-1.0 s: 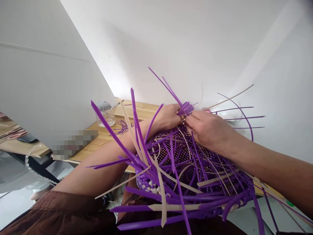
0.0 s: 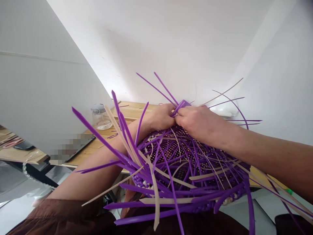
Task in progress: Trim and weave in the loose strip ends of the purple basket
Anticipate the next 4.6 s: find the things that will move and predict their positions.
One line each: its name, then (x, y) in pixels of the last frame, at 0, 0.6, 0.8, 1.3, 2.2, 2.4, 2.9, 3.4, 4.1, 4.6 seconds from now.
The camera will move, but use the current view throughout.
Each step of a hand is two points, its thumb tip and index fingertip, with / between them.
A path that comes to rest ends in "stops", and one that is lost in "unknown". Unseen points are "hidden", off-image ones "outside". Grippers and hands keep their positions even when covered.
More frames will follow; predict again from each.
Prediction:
left hand: (176, 121)/(180, 119) (176, 120)/(180, 120) (178, 121)/(181, 119) (176, 120)/(181, 114) stops
right hand: (184, 119)/(180, 125) (186, 118)/(180, 122) (187, 119)/(182, 123) (188, 119)/(182, 123) (185, 117)/(181, 122) (187, 117)/(182, 121) (187, 117)/(184, 120) (186, 118)/(181, 121) (186, 117)/(182, 122) (190, 120)/(181, 122)

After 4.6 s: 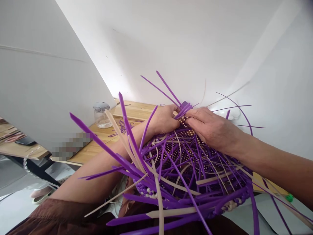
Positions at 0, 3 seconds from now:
purple woven basket with loose strips: (193, 171) (188, 174)
left hand: (177, 125)/(183, 117) (179, 123)/(184, 124)

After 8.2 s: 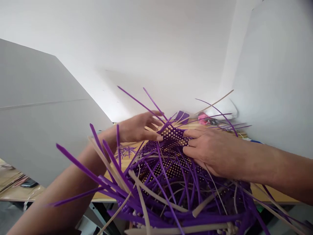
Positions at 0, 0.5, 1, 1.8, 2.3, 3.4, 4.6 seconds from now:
purple woven basket with loose strips: (182, 189) (171, 181) (174, 195) (176, 191) (172, 190) (174, 188) (175, 194)
left hand: (161, 136)/(165, 116) (190, 109)/(204, 111) (173, 131)/(187, 132) (188, 127)/(187, 130) (185, 122)/(181, 128) (181, 119)/(178, 125) (203, 139)/(199, 141)
right hand: (194, 154)/(193, 159) (180, 148)/(179, 152) (192, 157)/(187, 159) (191, 144)/(195, 149) (195, 128)/(191, 131) (199, 147)/(180, 139) (190, 138)/(188, 138)

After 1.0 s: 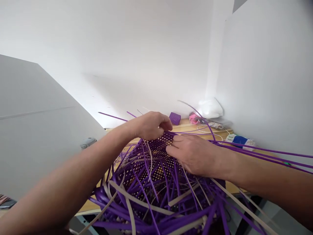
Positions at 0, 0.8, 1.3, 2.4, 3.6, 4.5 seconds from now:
left hand: (160, 132)/(172, 133) (173, 128)/(172, 130) (169, 124)/(166, 129) (167, 121)/(165, 127) (184, 137)/(182, 139) (166, 136)/(164, 138)
right hand: (177, 154)/(173, 157) (177, 142)/(180, 147) (178, 128)/(176, 131) (183, 145)/(167, 139) (176, 137)/(175, 138) (174, 144)/(169, 145)

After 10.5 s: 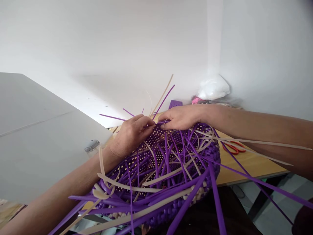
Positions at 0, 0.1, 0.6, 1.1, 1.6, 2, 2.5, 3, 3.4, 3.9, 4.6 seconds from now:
purple woven basket with loose strips: (158, 178) (159, 177) (163, 175) (166, 175) stops
left hand: (152, 125)/(153, 125) (152, 125)/(152, 125) (154, 124)/(153, 126) (155, 123)/(155, 125) (154, 123)/(155, 126) (154, 125)/(154, 126) (153, 125)/(155, 126) (155, 126)/(157, 127) (151, 122)/(156, 125) (153, 122)/(156, 125) (163, 137)/(163, 139)

